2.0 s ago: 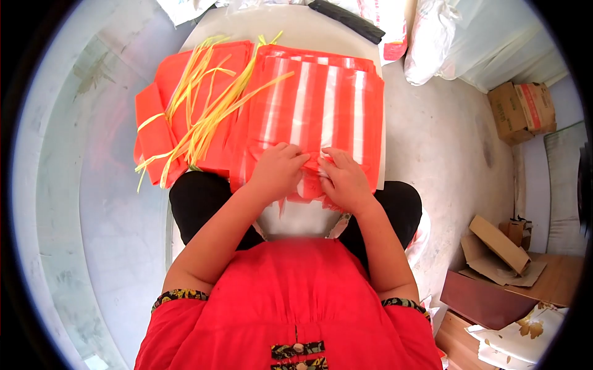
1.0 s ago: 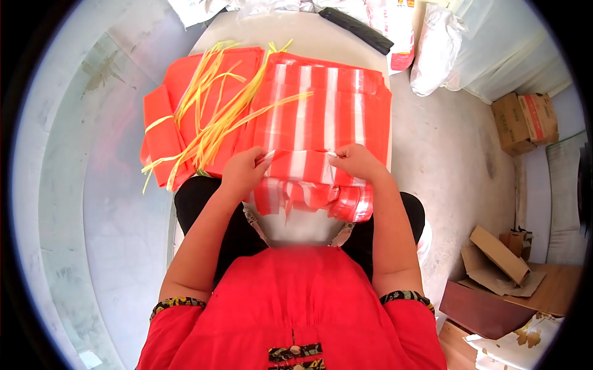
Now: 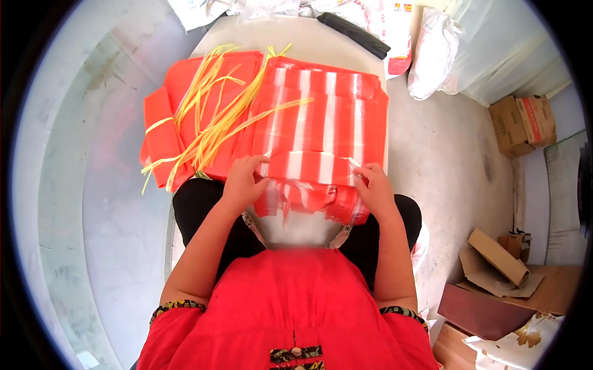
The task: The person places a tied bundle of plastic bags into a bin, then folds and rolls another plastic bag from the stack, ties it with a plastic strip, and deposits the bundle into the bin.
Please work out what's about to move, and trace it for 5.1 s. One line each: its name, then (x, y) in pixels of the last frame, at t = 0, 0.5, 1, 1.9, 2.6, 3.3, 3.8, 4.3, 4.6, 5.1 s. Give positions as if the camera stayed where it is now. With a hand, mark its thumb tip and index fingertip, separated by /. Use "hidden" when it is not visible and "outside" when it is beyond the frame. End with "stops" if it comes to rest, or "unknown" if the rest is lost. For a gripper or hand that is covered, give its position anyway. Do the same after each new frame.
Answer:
red-and-white striped plastic bag bundle: (315, 131) (317, 149) (322, 153) stops
left hand: (264, 176)/(266, 161) (254, 176)/(263, 163) (269, 149)/(265, 149) (274, 131)/(266, 132) (276, 134)/(267, 136) (266, 124)/(268, 128) (252, 130)/(250, 120) (288, 174)/(303, 149) (285, 171)/(302, 148) (276, 159)/(290, 141)
right hand: (359, 179)/(357, 172) (371, 194)/(364, 181) (373, 156)/(373, 155) (376, 160)/(373, 156) (375, 171)/(374, 158) (374, 177)/(377, 159) (373, 176)/(377, 159) (371, 177)/(379, 162) (342, 190)/(347, 162) (360, 179)/(355, 161)

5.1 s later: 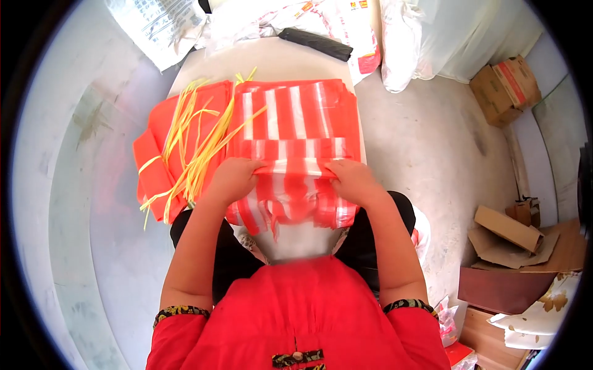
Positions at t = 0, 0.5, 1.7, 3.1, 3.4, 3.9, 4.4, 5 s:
red-and-white striped plastic bag bundle: (295, 161) (289, 155) (309, 182) (305, 175) (306, 180) (316, 193) (320, 205) (345, 194)
yellow plastic tie strip: (230, 136) (230, 136) (230, 136) (230, 136) (230, 136) (230, 136) (230, 136) (241, 121)
left hand: (253, 177)/(264, 159) (274, 171)/(283, 147) (297, 210)/(288, 183) (293, 225)/(296, 195) (296, 226)/(296, 195) (312, 243)/(319, 217) (236, 181)/(231, 167) (244, 150)/(238, 129)
right hand: (335, 181)/(328, 165) (308, 167)/(298, 147) (322, 190)/(328, 169) (302, 139)/(297, 120) (320, 158)/(333, 133) (314, 198)/(335, 164) (319, 208)/(337, 173) (346, 197)/(368, 165)

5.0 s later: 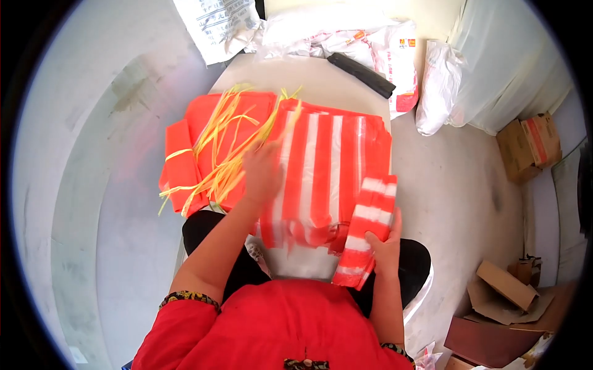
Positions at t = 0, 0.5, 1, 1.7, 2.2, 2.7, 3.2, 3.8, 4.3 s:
red-and-white striped plastic bag bundle: (367, 230) (387, 201) (380, 200) (388, 195) (409, 204) stops
yellow plastic tie strip: (281, 137) (319, 196) (324, 196) (336, 195) (349, 197) (354, 196) (350, 198) (338, 187) (346, 185)
left hand: (280, 167)/(279, 145) (347, 218)/(357, 205) (301, 194)/(305, 192) (310, 197)/(309, 188) (335, 188)/(336, 186) (340, 192)/(338, 188) (348, 199)/(350, 196) (343, 200)/(350, 200) (348, 188)/(347, 188)
right hand: (367, 234)/(394, 207) (372, 218)/(403, 189) (346, 204)/(365, 169) (344, 201)/(356, 175) (374, 204)/(374, 202) (378, 199)/(375, 200) (364, 191)/(360, 186) (348, 187)/(341, 181) (361, 198)/(359, 190)

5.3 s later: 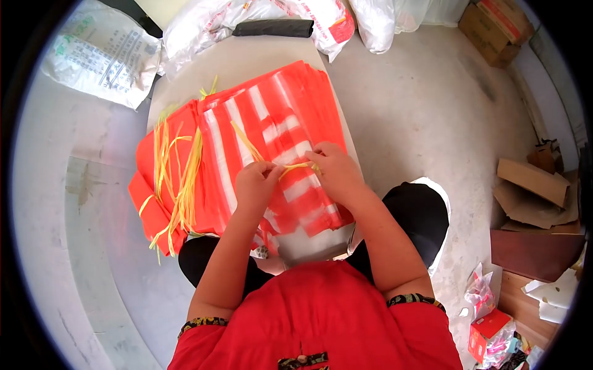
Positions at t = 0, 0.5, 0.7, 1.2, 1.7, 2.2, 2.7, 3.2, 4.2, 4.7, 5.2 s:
yellow plastic tie strip: (291, 167) (303, 172) (304, 169) (296, 172) (286, 169) (299, 156) (298, 158) (299, 163) (305, 170) stops
left hand: (279, 167)/(273, 168) (289, 170)/(283, 171) (289, 169)/(281, 173) (289, 172)/(282, 177) (279, 173)/(278, 170) (296, 170)/(296, 159) (300, 161)/(299, 166) (296, 166)/(297, 166) (297, 169)/(300, 172) (288, 166)/(287, 173) (290, 179)/(286, 172)
right hand: (313, 167)/(309, 157) (322, 168)/(328, 171) (326, 161)/(331, 166) (306, 162)/(313, 168) (294, 169)/(301, 173) (303, 162)/(304, 158) (308, 170)/(306, 166) (307, 169)/(305, 160) (310, 173)/(302, 171) (319, 177)/(316, 175) (322, 172)/(321, 151)

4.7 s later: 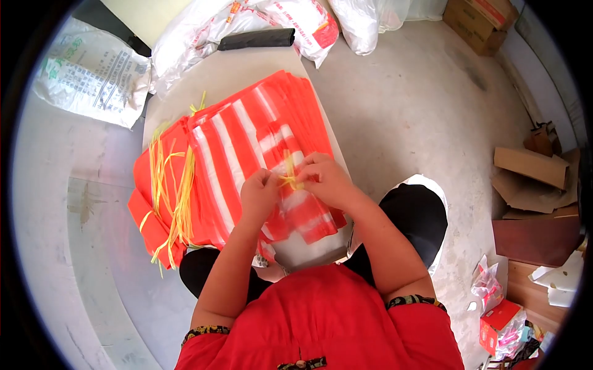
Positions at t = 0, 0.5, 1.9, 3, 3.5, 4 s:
left hand: (275, 175)/(274, 181) (277, 187)/(273, 181) (299, 215)/(288, 195) (294, 210)/(294, 204) (308, 237)/(310, 236) (307, 235)/(314, 234)
right hand: (305, 183)/(301, 181) (306, 177)/(305, 157) (288, 183)/(307, 138) (288, 166)/(293, 136) (277, 195)/(269, 167) (277, 172)/(278, 146)

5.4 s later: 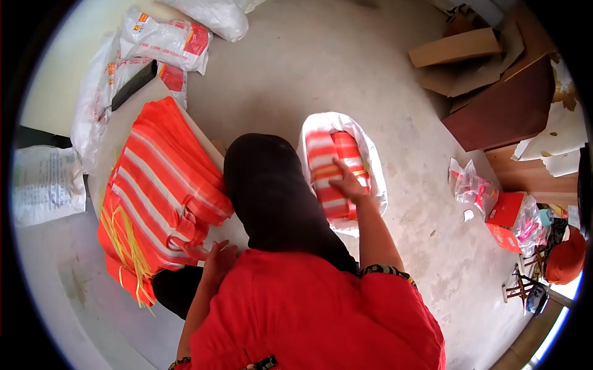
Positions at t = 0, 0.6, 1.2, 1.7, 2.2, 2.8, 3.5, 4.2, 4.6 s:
red-and-white striped plastic bag bundle: (325, 173) (324, 177) (326, 178) (327, 170) (328, 167) (296, 234) hidden hidden hidden
left hand: (213, 241)/(228, 240) (225, 240)/(237, 242) (230, 243)/(239, 244) (231, 246)/(239, 246) (224, 248)/(231, 246) (222, 245)/(229, 241) (223, 249)/(230, 245) (213, 254)/(221, 250) (228, 255)/(236, 252)
right hand: (331, 183)/(334, 158) (330, 189)/(329, 170) (321, 209)/(317, 195) (325, 193)/(327, 190) (330, 196)/(335, 192) (257, 154)/(297, 86) (227, 238)/(224, 228) (232, 243)/(230, 234) (185, 239)/(173, 226)

